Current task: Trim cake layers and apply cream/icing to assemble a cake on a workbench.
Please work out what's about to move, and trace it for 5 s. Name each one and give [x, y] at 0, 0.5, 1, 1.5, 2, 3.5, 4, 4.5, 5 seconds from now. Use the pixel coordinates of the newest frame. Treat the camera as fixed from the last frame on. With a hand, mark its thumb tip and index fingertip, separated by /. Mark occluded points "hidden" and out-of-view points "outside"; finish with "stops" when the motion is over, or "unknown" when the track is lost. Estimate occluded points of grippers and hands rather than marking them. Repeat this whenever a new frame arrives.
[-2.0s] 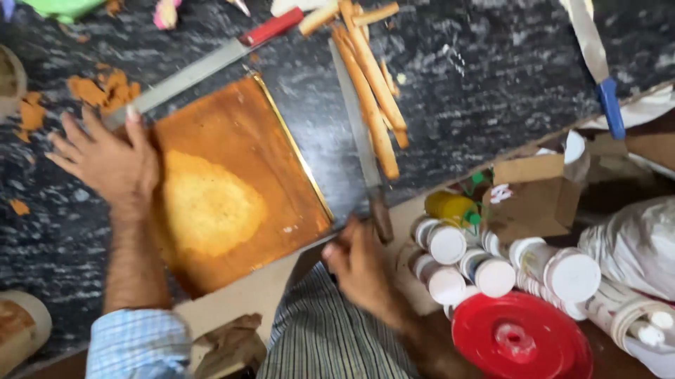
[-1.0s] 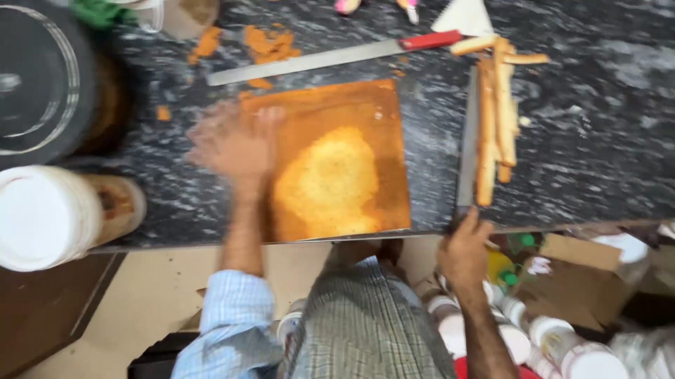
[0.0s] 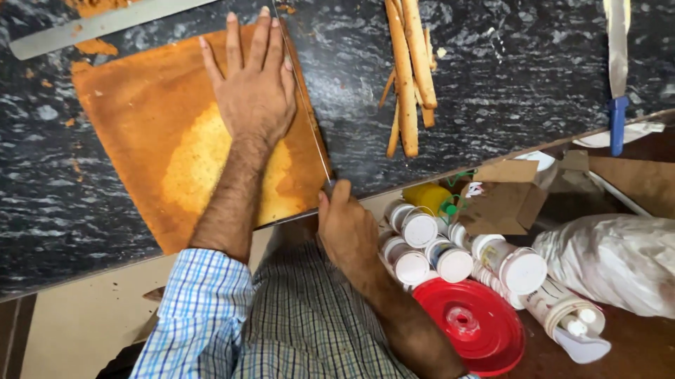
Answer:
square sponge cake on gold board: [200, 132] [196, 133] [199, 133] [202, 130] [215, 134] [216, 137] [218, 136] [214, 134] [221, 124]
wooden-handled knife: [311, 121] [318, 133] [318, 147] [318, 145] [314, 134] [356, 114] stops
left hand: [284, 62]/[272, 20] [287, 65]/[274, 25] [309, 141]/[298, 103] [310, 138]/[296, 100] [287, 63]/[275, 20] [163, 184]/[101, 157] [161, 185]/[102, 156] [149, 223]/[117, 214] [113, 181]/[169, 177]
right hand: [321, 198]/[340, 198] [324, 209]/[343, 207] [327, 216]/[343, 211] [336, 236]/[350, 230] [334, 208]/[348, 201] [305, 158]/[315, 112] [242, 104]/[267, 45] [229, 149]/[216, 98] [279, 119]/[279, 81]

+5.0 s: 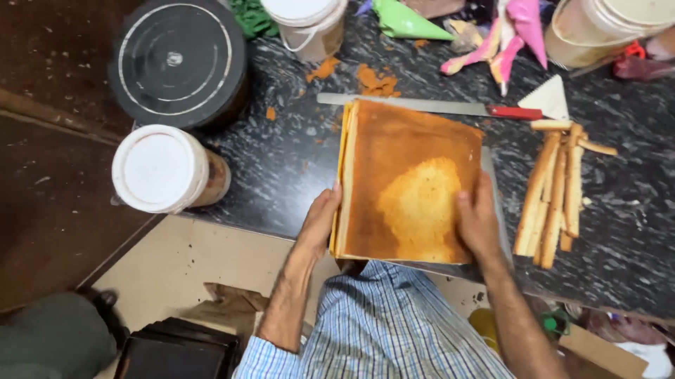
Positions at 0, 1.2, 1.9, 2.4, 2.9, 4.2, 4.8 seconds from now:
square sponge cake on gold board: [407, 181] [373, 212] [347, 229] [371, 220] [390, 213] [399, 208] [398, 220]
wooden-handled knife: [498, 211] [491, 176] [503, 217] [503, 217] [503, 217] [497, 230] [501, 209]
left hand: [336, 184]/[353, 198] [299, 223]/[319, 217] [305, 257]/[302, 246] [346, 270]/[336, 259] [340, 224]/[311, 195] [477, 191]/[451, 146] [354, 224]/[327, 204]
right hand: [458, 194]/[466, 172] [447, 203]/[475, 171] [394, 184]/[403, 148] [476, 164]/[468, 139] [461, 192]/[469, 162] [500, 311]/[524, 276] [472, 267]/[499, 232]

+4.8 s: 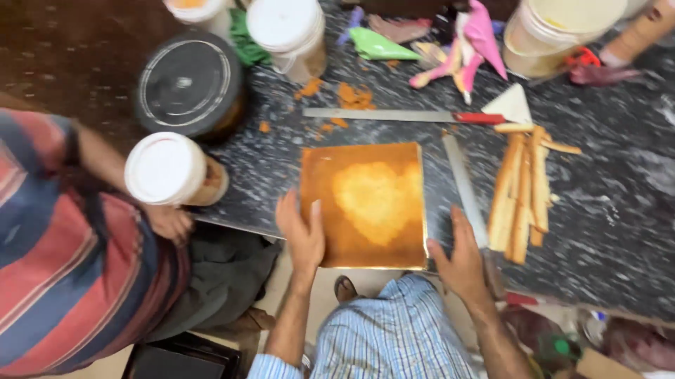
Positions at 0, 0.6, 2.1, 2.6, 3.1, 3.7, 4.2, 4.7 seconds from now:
square sponge cake on gold board: [363, 206] [345, 205] [163, 75] [184, 10] stops
white lidded plastic tub: [173, 172] [173, 172] [179, 186] [199, 196] [344, 255] outside outside outside
left hand: [319, 207]/[295, 189] [299, 212]/[328, 209] [162, 189]/[165, 179] [184, 204]/[189, 191] [305, 223]/[326, 199] [434, 315]/[434, 309] [455, 264]/[455, 252] [406, 245]/[391, 222]
right hand: [423, 243]/[448, 210] [387, 203]/[395, 167] [265, 103]/[255, 105] [258, 95]/[258, 101] [350, 291]/[384, 293] outside outside [507, 277]/[520, 265]

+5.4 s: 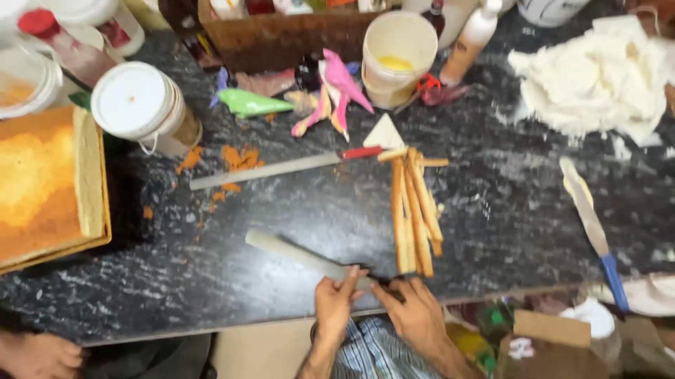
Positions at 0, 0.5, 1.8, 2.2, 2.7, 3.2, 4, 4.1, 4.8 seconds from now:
wooden-handled knife: [322, 266] [402, 65] [420, 49] stops
long red-handled knife: [287, 167] [287, 167] [471, 185] [473, 225] [424, 230] [388, 194] [317, 167] [303, 168] [268, 157]
pile of cake crust strips: [416, 211] [416, 211] [401, 188] [341, 224] [325, 229] stops
orange-brown cake crumbs: [241, 159] [241, 159] [241, 159] [241, 159] [241, 159] [241, 159] [231, 162] [230, 161] [229, 185]
left hand: [349, 272]/[346, 264] [231, 264]/[234, 260] [400, 212]/[386, 190] [307, 221]/[314, 209] [317, 260]/[285, 238] [267, 256]/[237, 250] [223, 187]/[189, 168] [224, 193]/[199, 173] [159, 142]/[143, 140]
right hand: [388, 304]/[376, 282] [439, 114]/[437, 94] [497, 242]/[499, 236] [489, 254]/[485, 243] [445, 249]/[436, 237] [405, 215]/[393, 200] [343, 183]/[332, 173] [326, 183]/[315, 174] [287, 163]/[271, 157]

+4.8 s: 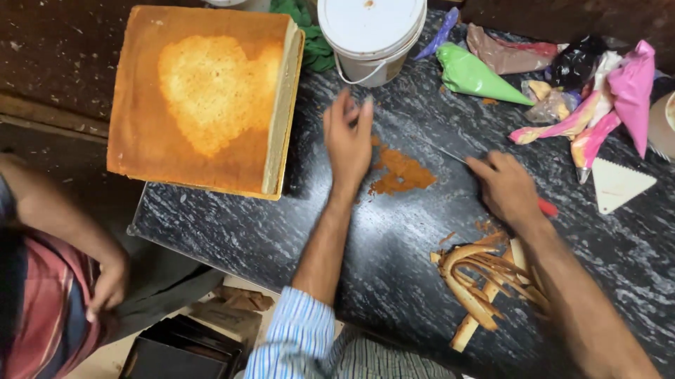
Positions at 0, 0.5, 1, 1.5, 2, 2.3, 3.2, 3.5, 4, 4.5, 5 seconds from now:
long red-handled knife: [464, 162] [551, 255] [642, 340] [508, 193] [551, 289] [471, 238] [345, 262] [418, 181] [320, 247] [299, 280] [461, 355]
pile of cake crust strips: [487, 282] [487, 282] [487, 282] [477, 259] [470, 258] [411, 212] [325, 329] [295, 328] [266, 305] [244, 299] [255, 273]
orange-brown cake crumbs: [401, 172] [401, 172] [419, 203] [423, 205] [423, 205] [389, 182] [292, 295] hidden hidden hidden hidden
metal baking tray with scraps: hidden hidden hidden hidden hidden hidden [320, 336] [294, 334] [261, 317] [238, 304] [255, 281]
left hand: [368, 107]/[345, 93] [270, 186]/[227, 177] [413, 248]/[405, 219] [347, 284]/[319, 271] [268, 246]/[274, 248] [266, 249]/[272, 257] [301, 366]/[307, 361] [276, 378]/[283, 374] [246, 362]/[254, 359] [225, 350]/[234, 346] [243, 306]/[251, 304]
right hand: [485, 180]/[468, 165] [597, 306]/[594, 293] outside [504, 314]/[507, 307] [486, 353]/[495, 343] [436, 299]/[445, 286] [380, 364]/[374, 348] [431, 285]/[425, 272] [324, 324]/[310, 312] [318, 344]/[294, 329] outside

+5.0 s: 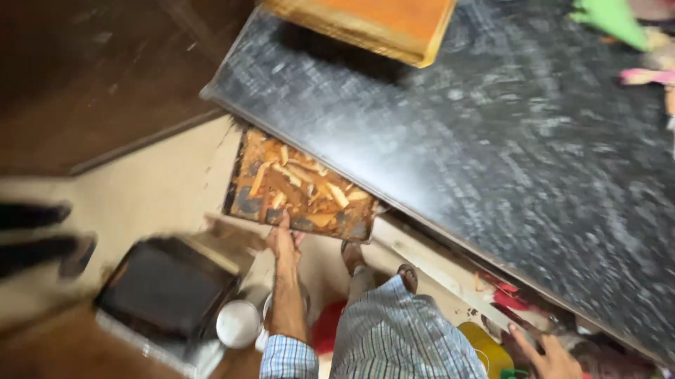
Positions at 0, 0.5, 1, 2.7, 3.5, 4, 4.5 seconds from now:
square sponge cake on gold board: [364, 23] [364, 23] [364, 23] hidden [503, 134] stops
long red-handled knife: [469, 300] [517, 246] [483, 117] stops
metal baking tray with scraps: [301, 189] [289, 171] hidden hidden hidden hidden [379, 219]
green cloth: outside outside outside [569, 236] [580, 307] [604, 329] [613, 348]
left hand: [286, 210]/[290, 212] [317, 180]/[318, 177] [303, 226]/[307, 221] unknown
right hand: [529, 357]/[512, 323] [559, 284]/[556, 252] [521, 122]/[523, 103] [559, 258]/[573, 250] [582, 294]/[562, 289] outside/[622, 354] [586, 330]/[576, 319]

